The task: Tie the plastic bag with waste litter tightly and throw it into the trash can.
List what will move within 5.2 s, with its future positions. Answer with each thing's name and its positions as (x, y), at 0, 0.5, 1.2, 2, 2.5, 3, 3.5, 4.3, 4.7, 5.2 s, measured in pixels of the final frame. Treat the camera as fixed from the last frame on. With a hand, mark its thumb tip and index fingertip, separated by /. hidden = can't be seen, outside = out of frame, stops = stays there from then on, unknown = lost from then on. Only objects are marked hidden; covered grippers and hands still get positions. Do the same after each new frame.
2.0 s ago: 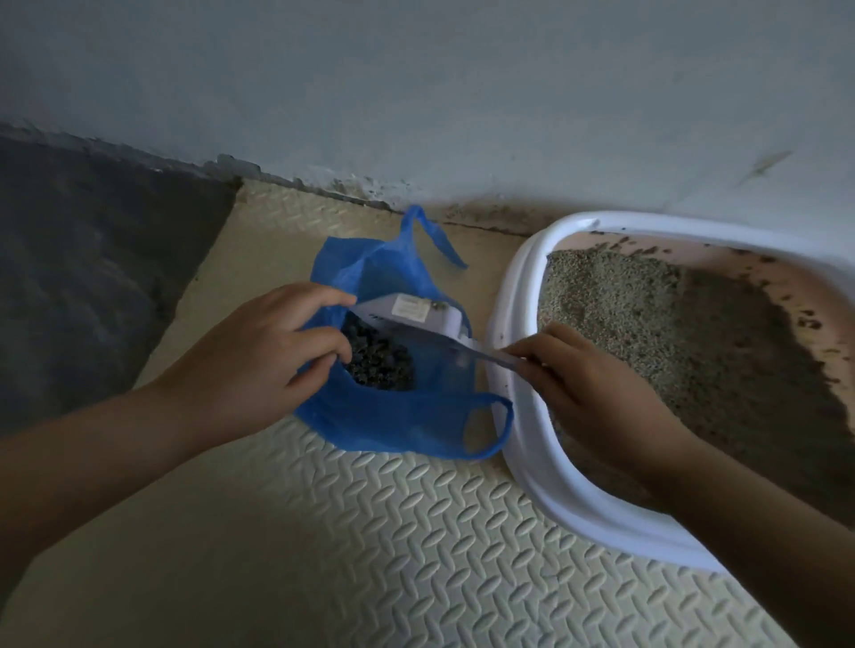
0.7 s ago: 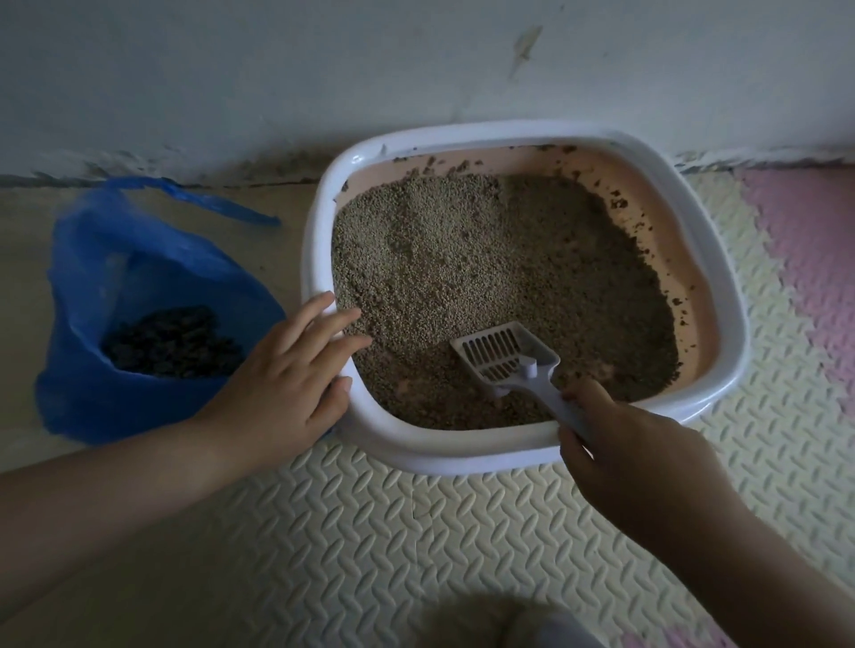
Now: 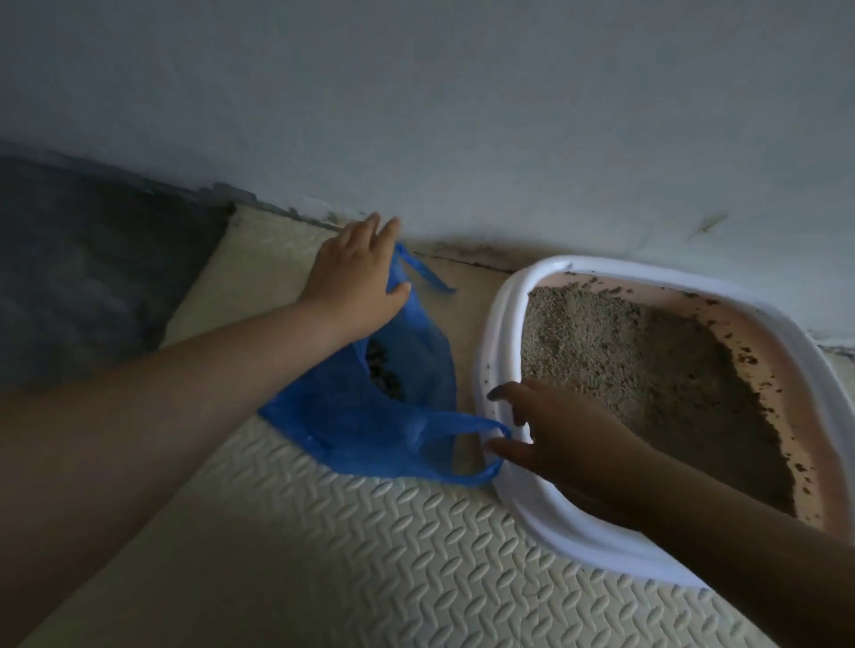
light purple litter scoop: (655, 467) (517, 448) stops
blue plastic bag: (374, 394) (354, 392) (218, 292) (227, 268) (235, 311) (243, 324) (258, 328) (254, 333) stops
left hand: (406, 280)/(393, 219) (364, 251)/(344, 257) (174, 175)/(154, 201) (138, 79)/(170, 150) (304, 151)/(314, 159) (339, 191)/(344, 172) (317, 172)/(308, 189) (265, 158)/(286, 166) (259, 168)/(278, 176) (270, 174)/(290, 183)
right hand: (481, 437)/(479, 392) (481, 440)/(482, 421) (370, 137)/(341, 136) (372, 56)/(326, 20) (335, 109)/(289, 89) (340, 117)/(294, 90) (343, 193)/(346, 185) (295, 246)/(302, 211) (292, 240)/(303, 241) (308, 241)/(293, 246)

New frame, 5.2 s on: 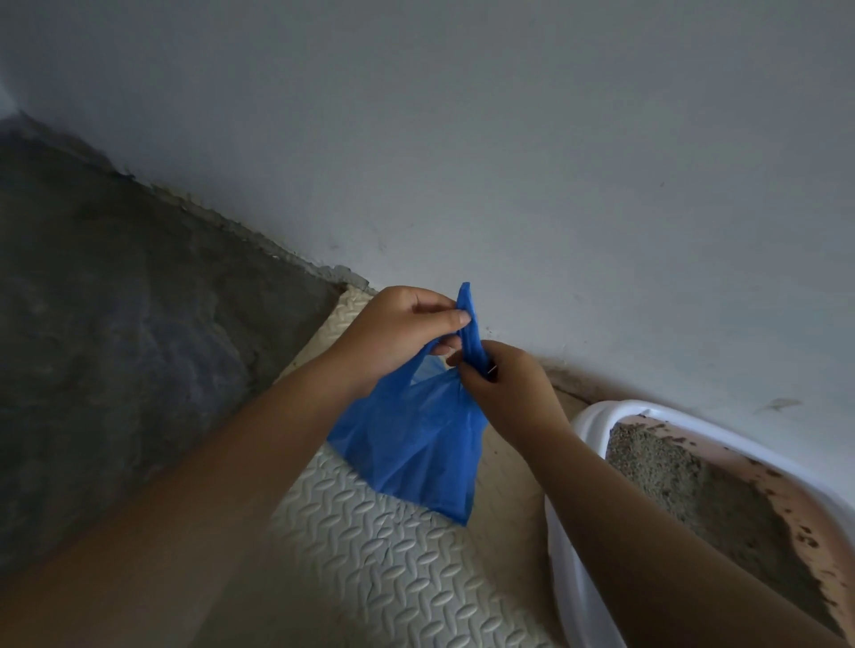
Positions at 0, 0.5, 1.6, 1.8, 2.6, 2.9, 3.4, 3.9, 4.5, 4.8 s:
blue plastic bag: (414, 441) (419, 440) (418, 442) (419, 443) (422, 422) (409, 426) (401, 436) (422, 430) (422, 433) (389, 426)
left hand: (463, 315)/(475, 325) (469, 318)/(481, 324) (476, 322)/(483, 332) (472, 316)/(481, 325) (391, 324)/(401, 328) (330, 351)/(337, 354) (285, 370)/(292, 375) (436, 325)/(445, 326) (447, 331)/(450, 317) (430, 315)/(438, 313)
right hand: (462, 363)/(450, 365) (473, 369)/(484, 368) (479, 378)/(451, 378) (483, 391)/(463, 360) (587, 342)/(576, 347) (593, 377)/(580, 384) (600, 398)/(593, 407) (490, 250)/(471, 244) (507, 245)/(497, 229) (393, 423)/(436, 388)

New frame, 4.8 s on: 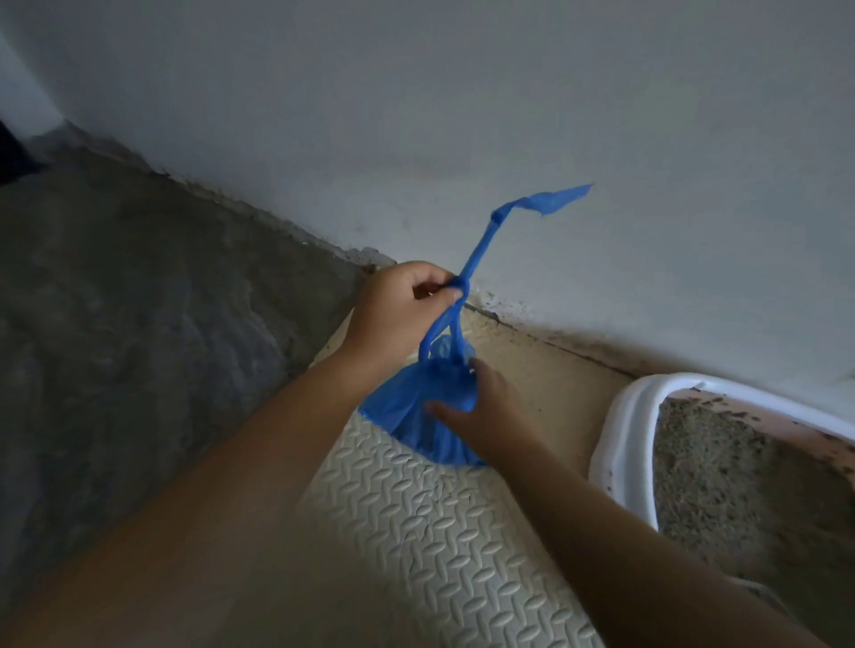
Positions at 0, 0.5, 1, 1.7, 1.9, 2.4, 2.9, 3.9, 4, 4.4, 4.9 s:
blue plastic bag: (421, 405) (404, 398) (392, 324) hidden hidden hidden hidden hidden hidden hidden hidden
left hand: (457, 289)/(466, 286) (397, 262)/(405, 260) unknown
right hand: (426, 402)/(469, 365) (432, 372)/(420, 358) outside unknown

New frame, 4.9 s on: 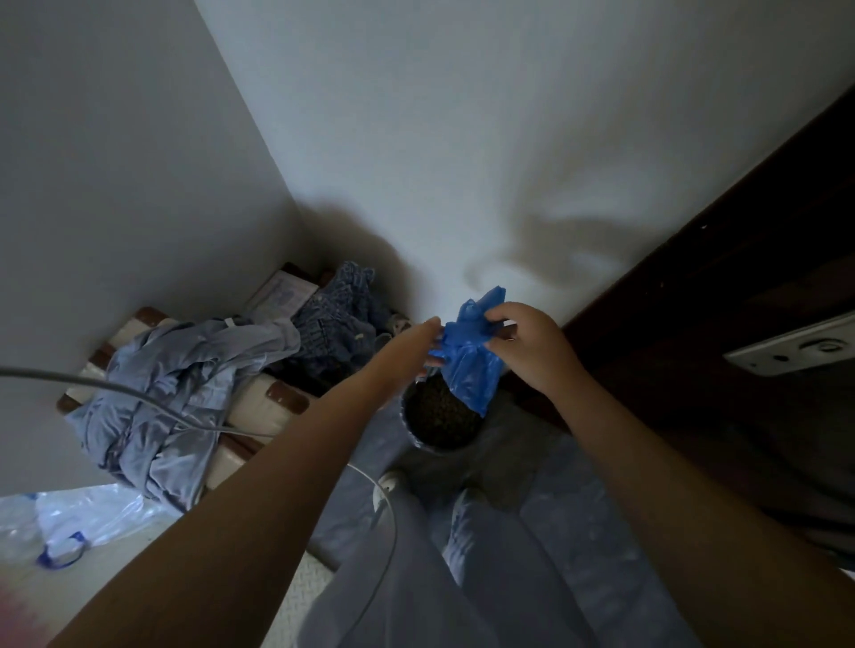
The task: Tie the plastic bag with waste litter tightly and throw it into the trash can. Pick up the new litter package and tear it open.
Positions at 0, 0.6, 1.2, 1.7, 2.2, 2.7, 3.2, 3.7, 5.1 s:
blue plastic bag: (470, 354) (438, 409) stops
left hand: (440, 320)/(454, 335) (445, 329)/(427, 306) (757, 247)/(697, 68) unknown
right hand: (489, 339)/(481, 318) (505, 328)/(497, 314) (850, 263)/outside unknown

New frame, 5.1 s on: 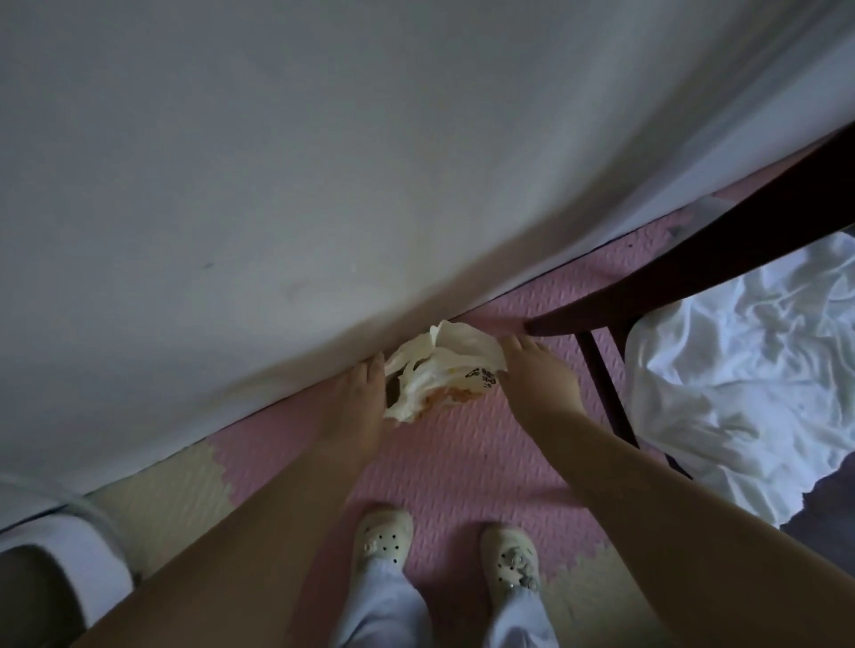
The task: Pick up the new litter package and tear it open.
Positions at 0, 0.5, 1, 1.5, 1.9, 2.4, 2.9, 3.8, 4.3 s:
white and yellow cat litter package: (444, 374) (419, 419) hidden hidden hidden hidden hidden hidden hidden
left hand: (396, 413)/(379, 357) (278, 442)/(280, 441) unknown
right hand: (505, 366)/(502, 343) (569, 374)/(575, 387) unknown

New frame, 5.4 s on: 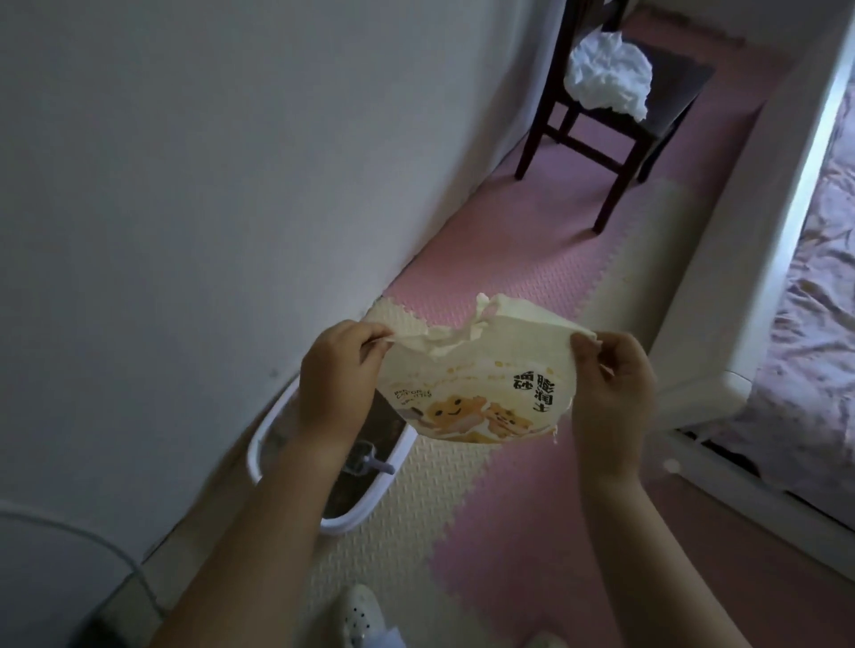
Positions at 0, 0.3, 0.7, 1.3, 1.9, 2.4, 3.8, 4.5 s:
white and yellow cat litter package: (481, 378) (483, 417) (471, 423) (473, 426) (483, 433) (468, 428) (451, 425) (447, 422)
left hand: (387, 338)/(388, 329) (427, 379)/(430, 373) (441, 371)/(443, 365) (450, 380)/(463, 362) (518, 398)/(517, 392) (499, 388)/(500, 381) (463, 402)/(462, 394) (463, 399)/(465, 391)
right hand: (581, 334)/(574, 353) (542, 393)/(538, 404) (519, 396)/(516, 403) (513, 410)/(515, 414) (518, 411)/(519, 410) (507, 412)/(507, 410) (474, 408)/(473, 411) (475, 414)/(479, 417)

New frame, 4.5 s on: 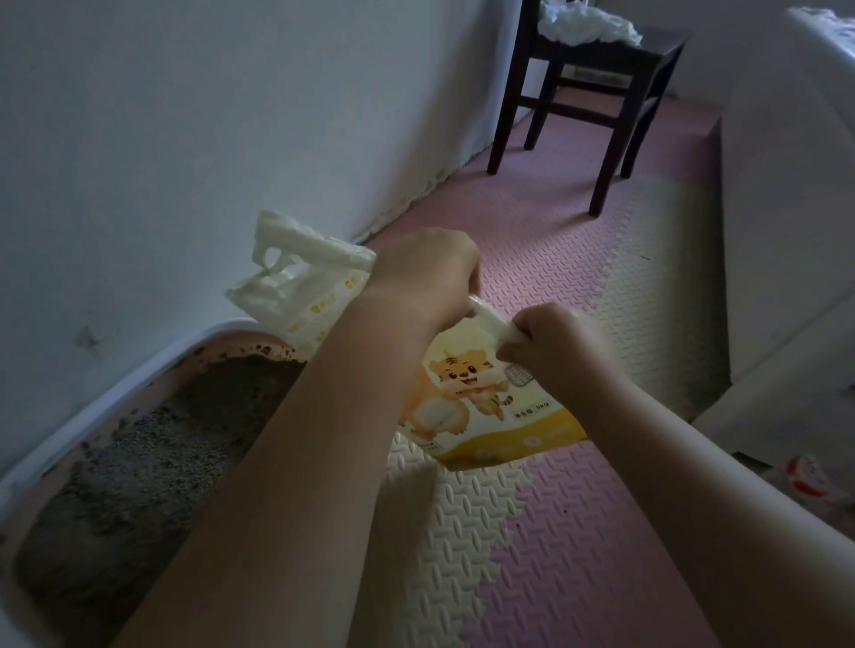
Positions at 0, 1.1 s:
left hand: (473, 294)/(475, 281) (504, 329)/(493, 322)
right hand: (496, 348)/(507, 353) (512, 337)/(512, 338)

